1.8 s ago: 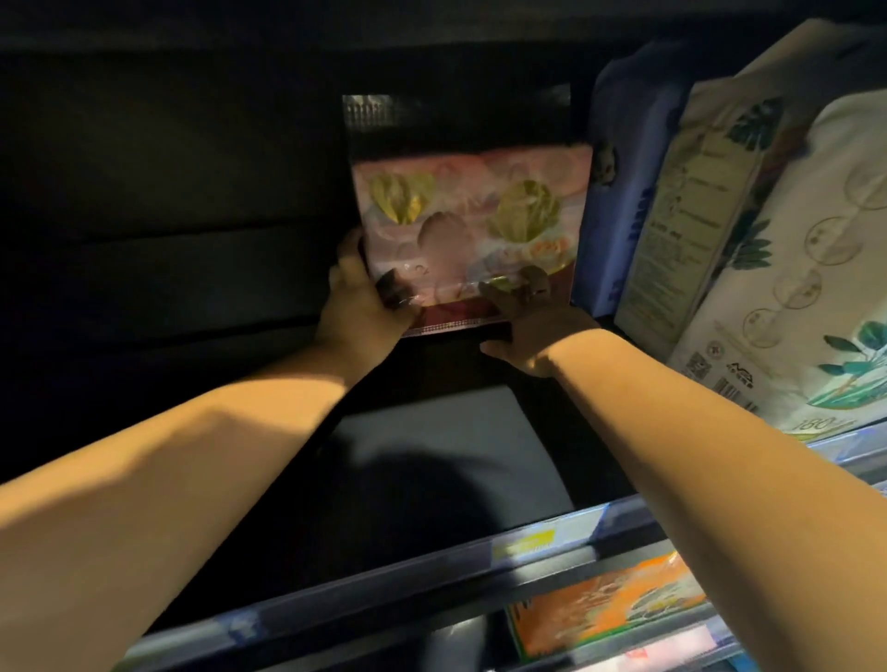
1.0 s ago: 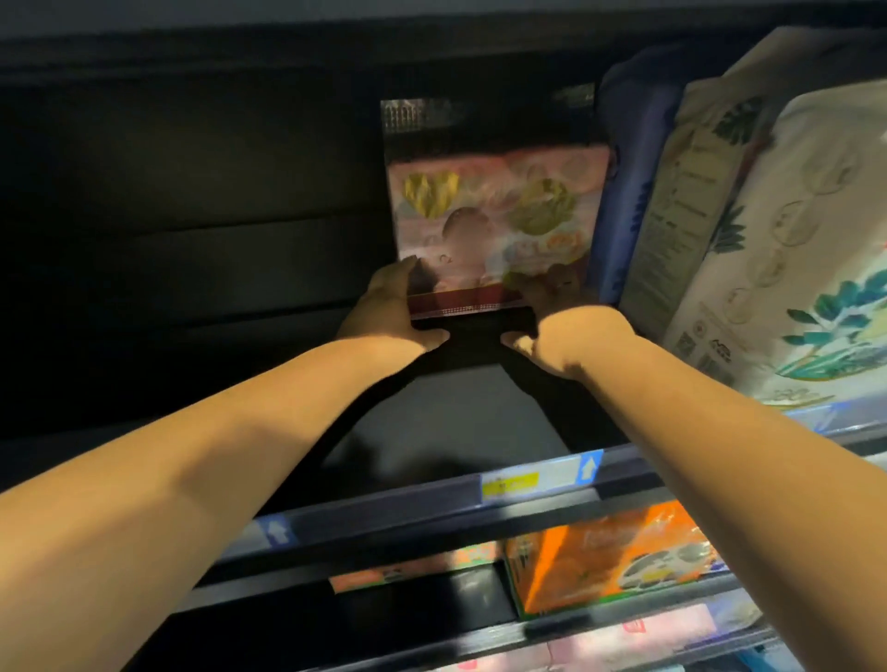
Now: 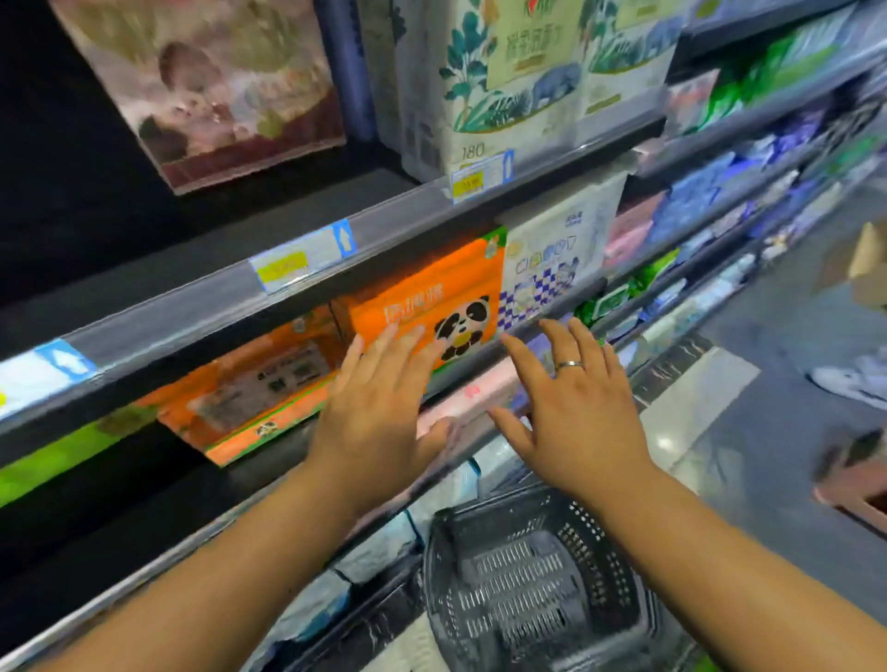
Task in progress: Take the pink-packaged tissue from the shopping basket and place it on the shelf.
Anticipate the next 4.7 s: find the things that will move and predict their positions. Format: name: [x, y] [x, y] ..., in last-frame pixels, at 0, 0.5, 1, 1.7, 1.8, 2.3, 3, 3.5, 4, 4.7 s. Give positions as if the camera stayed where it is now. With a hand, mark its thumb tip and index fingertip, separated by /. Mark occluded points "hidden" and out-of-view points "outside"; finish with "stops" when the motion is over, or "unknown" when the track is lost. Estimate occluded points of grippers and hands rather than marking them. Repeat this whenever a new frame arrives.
pink tissue pack: hidden outside outside outside outside outside [610, 645] [384, 644] [213, 456] [209, 122]
left hand: [448, 420]/[433, 346] [586, 609]/[594, 514] outside/[809, 665] outside/[774, 649] outside/[765, 643] outside/[753, 654] outside/[509, 610] outside/[204, 626] [158, 596]/outside [138, 203]/outside
right hand: [496, 401]/[517, 339] [634, 640]/[679, 571] outside outside outside outside outside outside/[547, 597] [337, 535]/[415, 379] [324, 165]/[357, 65]

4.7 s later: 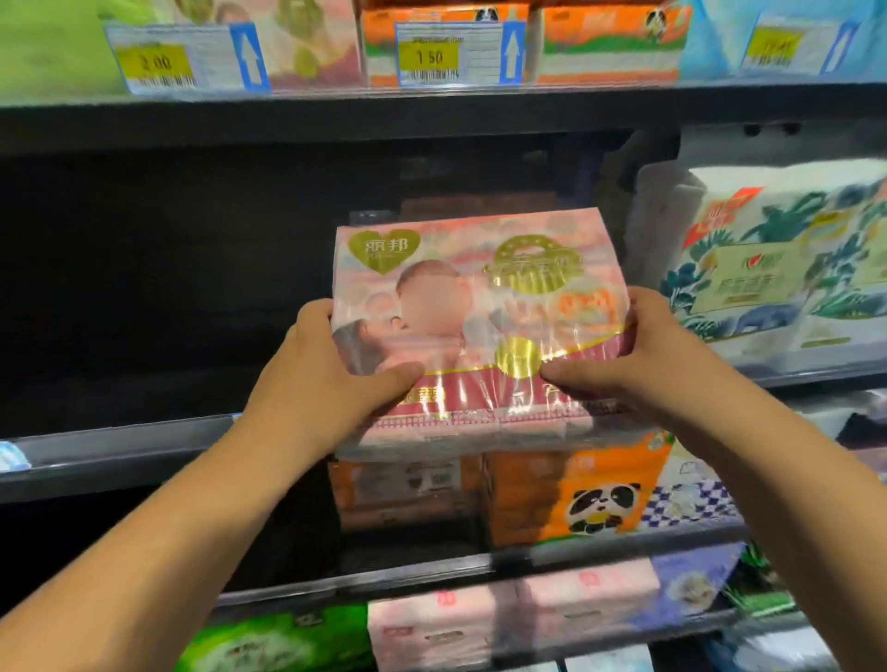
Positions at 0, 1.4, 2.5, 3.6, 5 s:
pink tissue pack: [481, 321] [478, 273] [483, 263] [476, 276] [476, 276]
left hand: [421, 357]/[347, 291] [424, 305]/[390, 291] [431, 294]/[404, 262] [557, 620]/[565, 532] outside
right hand: [543, 366]/[588, 300] [514, 321]/[574, 284] [504, 329]/[515, 327] outside/[691, 599] unknown

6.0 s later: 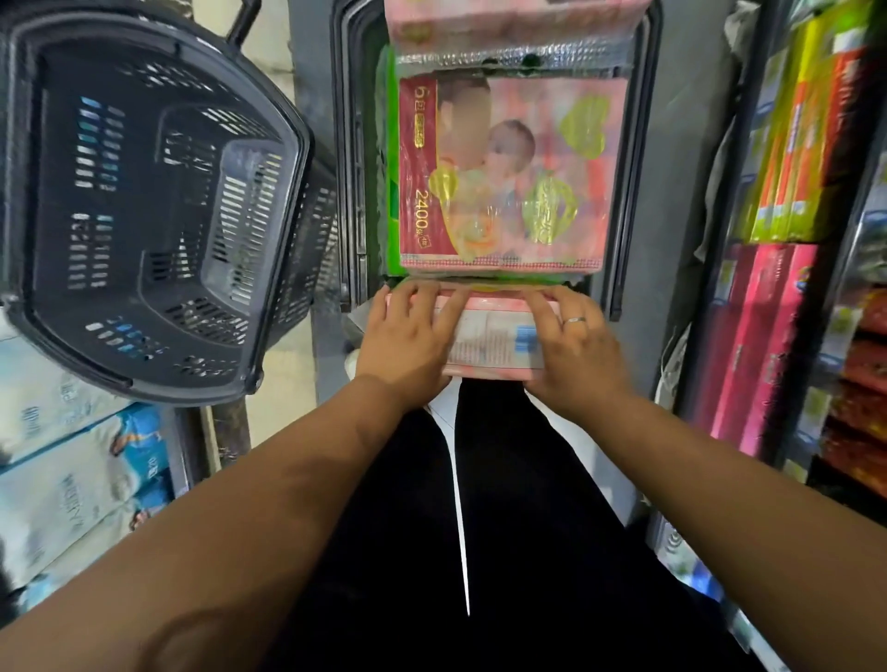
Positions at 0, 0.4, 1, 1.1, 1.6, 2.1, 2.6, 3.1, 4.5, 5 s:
pink tissue pack: [488, 335] [485, 358] [387, 300] [347, 313] outside hidden hidden hidden hidden hidden
left hand: [445, 365]/[453, 287] [435, 389]/[423, 295] [183, 489]/[211, 348] [157, 515]/[169, 366] unknown
right hand: [517, 376]/[535, 296] [508, 403]/[542, 302] [495, 329]/[576, 214] [476, 329]/[533, 230] unknown

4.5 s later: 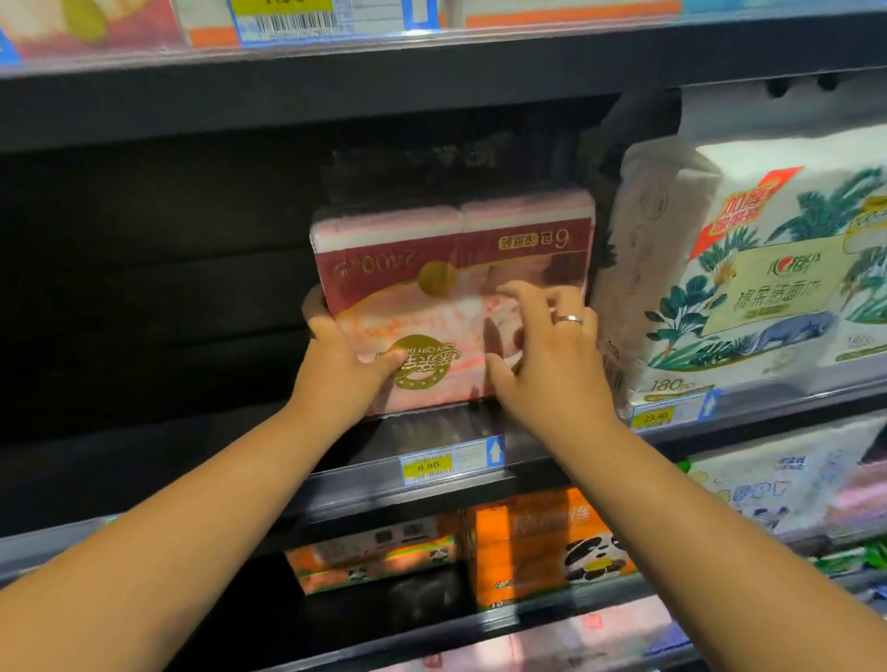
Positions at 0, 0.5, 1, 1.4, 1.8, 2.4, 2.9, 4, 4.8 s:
pink tissue pack: [455, 305] [469, 301] [469, 334] stops
left hand: [401, 349]/[324, 285] [415, 371]/[344, 301] [493, 608]/[488, 486] outside outside unknown
right hand: [497, 358]/[506, 284] [498, 385]/[506, 325] [560, 580]/[583, 499] outside unknown

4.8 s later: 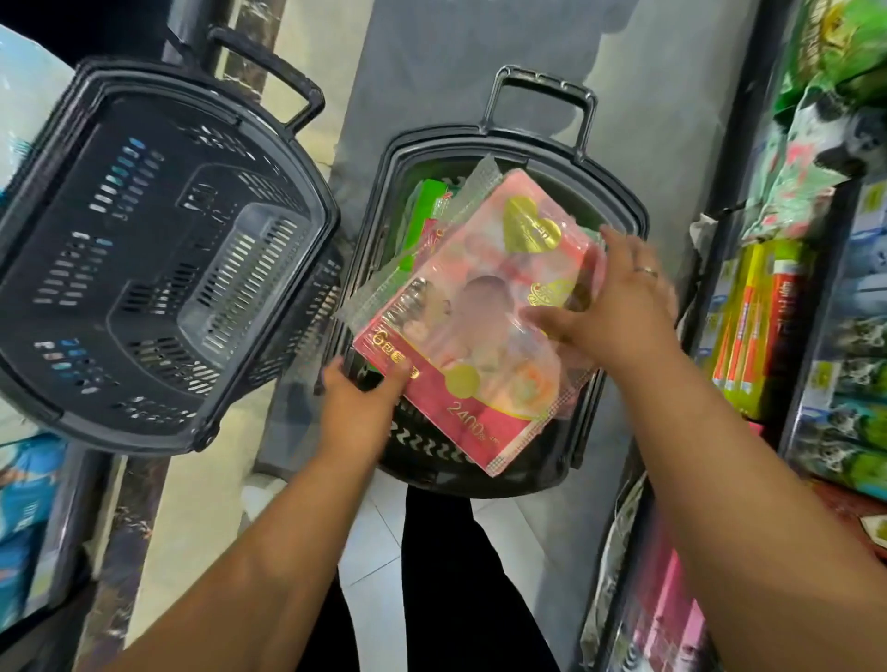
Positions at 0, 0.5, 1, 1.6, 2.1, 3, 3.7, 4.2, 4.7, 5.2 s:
pink tissue pack: [478, 319] [413, 335] outside hidden hidden hidden hidden hidden hidden hidden
left hand: [414, 357]/[360, 352] [351, 365]/[313, 328] unknown
right hand: [526, 312]/[597, 235] [464, 348]/[540, 286] outside unknown

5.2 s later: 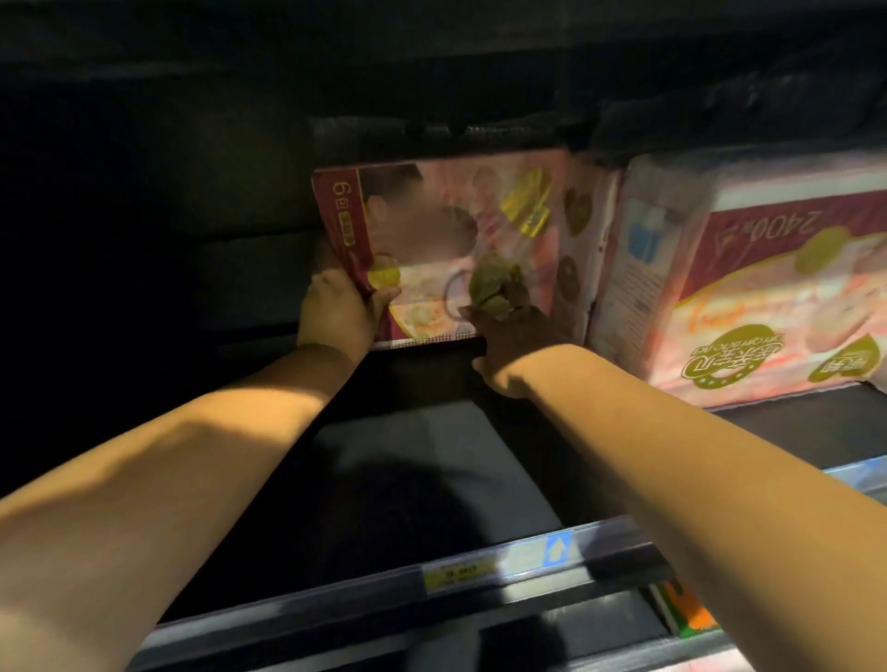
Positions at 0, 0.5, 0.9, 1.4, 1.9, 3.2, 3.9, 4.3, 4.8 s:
left hand: [390, 283]/[338, 261] [391, 294]/[335, 246] [407, 370]/[371, 317] outside/[664, 555] outside outside outside outside outside
right hand: [476, 357]/[460, 297] [470, 347]/[460, 288] [487, 381]/[495, 330] [841, 669]/[818, 537] outside unknown

